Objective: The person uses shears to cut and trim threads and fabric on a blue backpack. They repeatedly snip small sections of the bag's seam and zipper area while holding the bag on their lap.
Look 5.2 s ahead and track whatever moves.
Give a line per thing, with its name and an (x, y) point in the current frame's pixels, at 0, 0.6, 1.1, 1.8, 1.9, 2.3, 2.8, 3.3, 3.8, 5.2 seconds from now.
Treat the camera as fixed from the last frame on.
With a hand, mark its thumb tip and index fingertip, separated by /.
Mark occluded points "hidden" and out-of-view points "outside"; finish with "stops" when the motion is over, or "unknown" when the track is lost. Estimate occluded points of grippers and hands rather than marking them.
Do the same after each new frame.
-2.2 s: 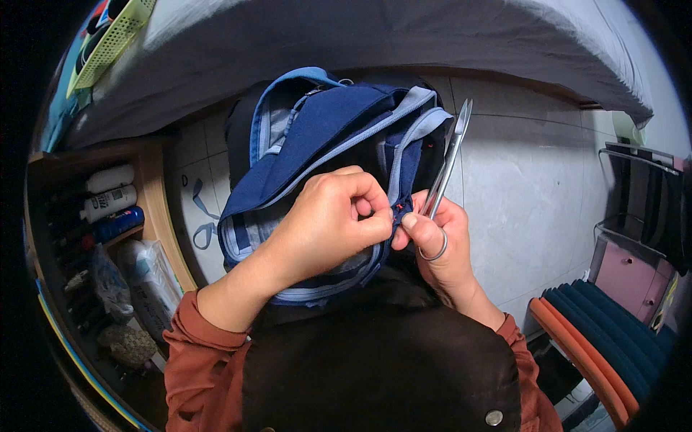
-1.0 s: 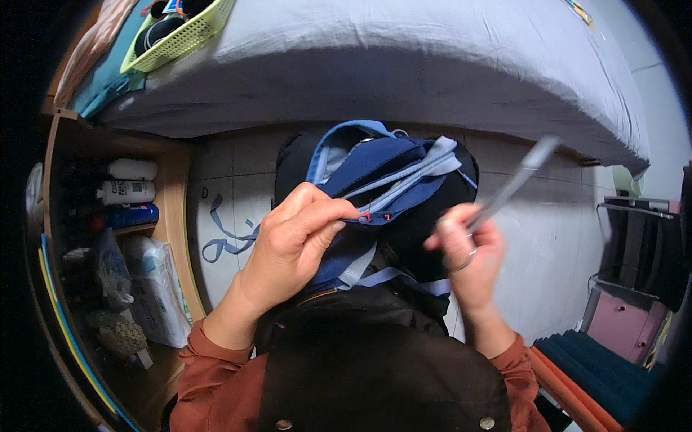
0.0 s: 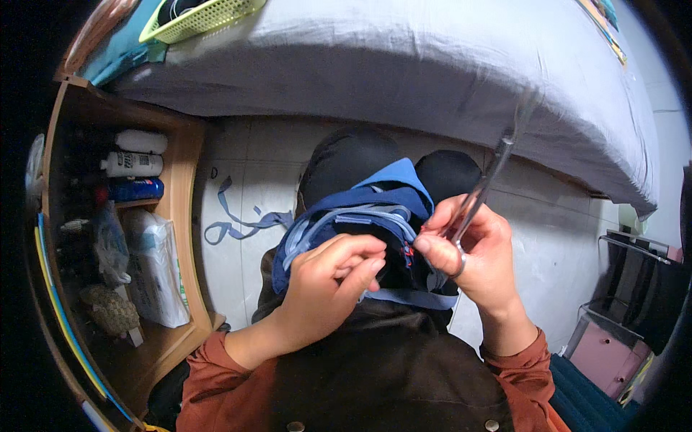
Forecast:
blue backpack: (351, 221) (362, 215) (376, 186) (373, 169) (372, 171) (372, 177) (371, 176) (372, 176) (374, 178) (367, 196)
metal shears: (489, 178) (492, 196) (467, 140) (452, 265) (455, 265) (470, 247) (456, 264) (453, 261) (452, 269) (460, 178)
left hand: (379, 265)/(378, 252) (406, 250)/(401, 247) (409, 227)/(405, 221) (420, 212)/(414, 204) (418, 214)/(413, 206) (422, 219)/(414, 210) (419, 218)/(413, 210) (419, 218)/(414, 207) (417, 218)/(413, 211) (424, 228)/(420, 223)
right hand: (425, 241)/(435, 229) (422, 254)/(439, 235) (430, 206)/(431, 189) (464, 332)/(461, 310) (465, 329)/(461, 308) (459, 312)/(463, 289) (459, 322)/(463, 301) (455, 316)/(469, 305) (446, 314)/(468, 310) (433, 232)/(439, 227)

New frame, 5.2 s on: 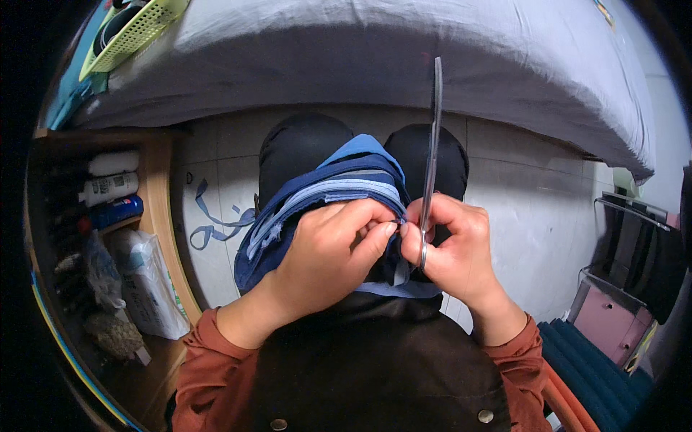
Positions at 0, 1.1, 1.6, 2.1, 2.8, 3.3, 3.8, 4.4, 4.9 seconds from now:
blue backpack: (322, 197) (328, 196) (333, 199) (337, 197) (338, 199) (337, 200) stops
metal shears: (431, 162) (439, 157) (430, 162) (472, 239) (443, 281) (442, 289) (443, 282) (442, 281) (432, 273)
left hand: (390, 227)/(385, 222) (393, 233)/(394, 225) (399, 239)/(399, 233) (404, 232)/(407, 226) (403, 231)/(403, 224) (403, 232)/(403, 225) (401, 235)/(402, 227) (403, 234)/(403, 227) (401, 230)/(399, 220)
right hand: (403, 229)/(411, 221) (409, 230)/(411, 225) (418, 230)/(415, 227) (465, 327)/(451, 297) (451, 348)/(442, 331) (451, 356)/(443, 335) (452, 348)/(439, 329) (449, 346)/(441, 329) (429, 336)/(430, 317)

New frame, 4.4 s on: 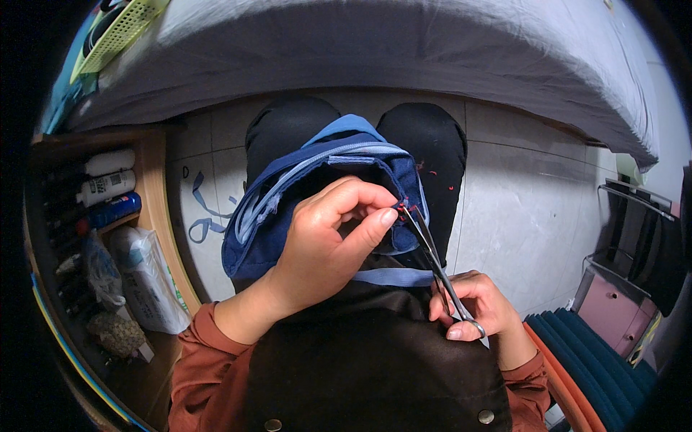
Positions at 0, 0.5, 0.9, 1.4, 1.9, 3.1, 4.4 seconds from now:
blue backpack: (317, 184) (313, 180) (318, 182) (322, 185) (323, 172) (317, 170) (311, 175)
metal shears: (438, 268) (427, 259) (444, 272) (452, 279) (510, 275) (426, 253) (428, 136)
left hand: (391, 216)/(391, 209) (388, 211)/(386, 201) (395, 217)/(392, 211) (394, 220)/(392, 213) (384, 206)/(382, 202) (383, 205)/(379, 193) (373, 212)/(371, 200)
right hand: (446, 338)/(438, 320) (425, 327)/(426, 306) (442, 323)/(466, 320) (461, 336)/(475, 337) (474, 339)/(481, 330) (424, 319)/(432, 306) (399, 212)/(399, 208)

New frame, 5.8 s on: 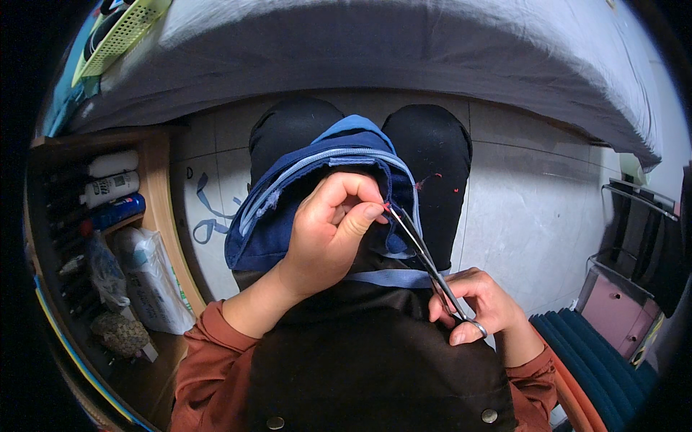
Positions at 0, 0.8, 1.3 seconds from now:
blue backpack: (317, 178) (317, 165) (314, 163)
metal shears: (430, 268) (400, 244) (394, 243)
left hand: (379, 209)/(378, 200) (356, 196)/(350, 190) (350, 194)/(344, 188)
right hand: (447, 345)/(440, 320) (415, 308)/(427, 293) (403, 306)/(418, 292)

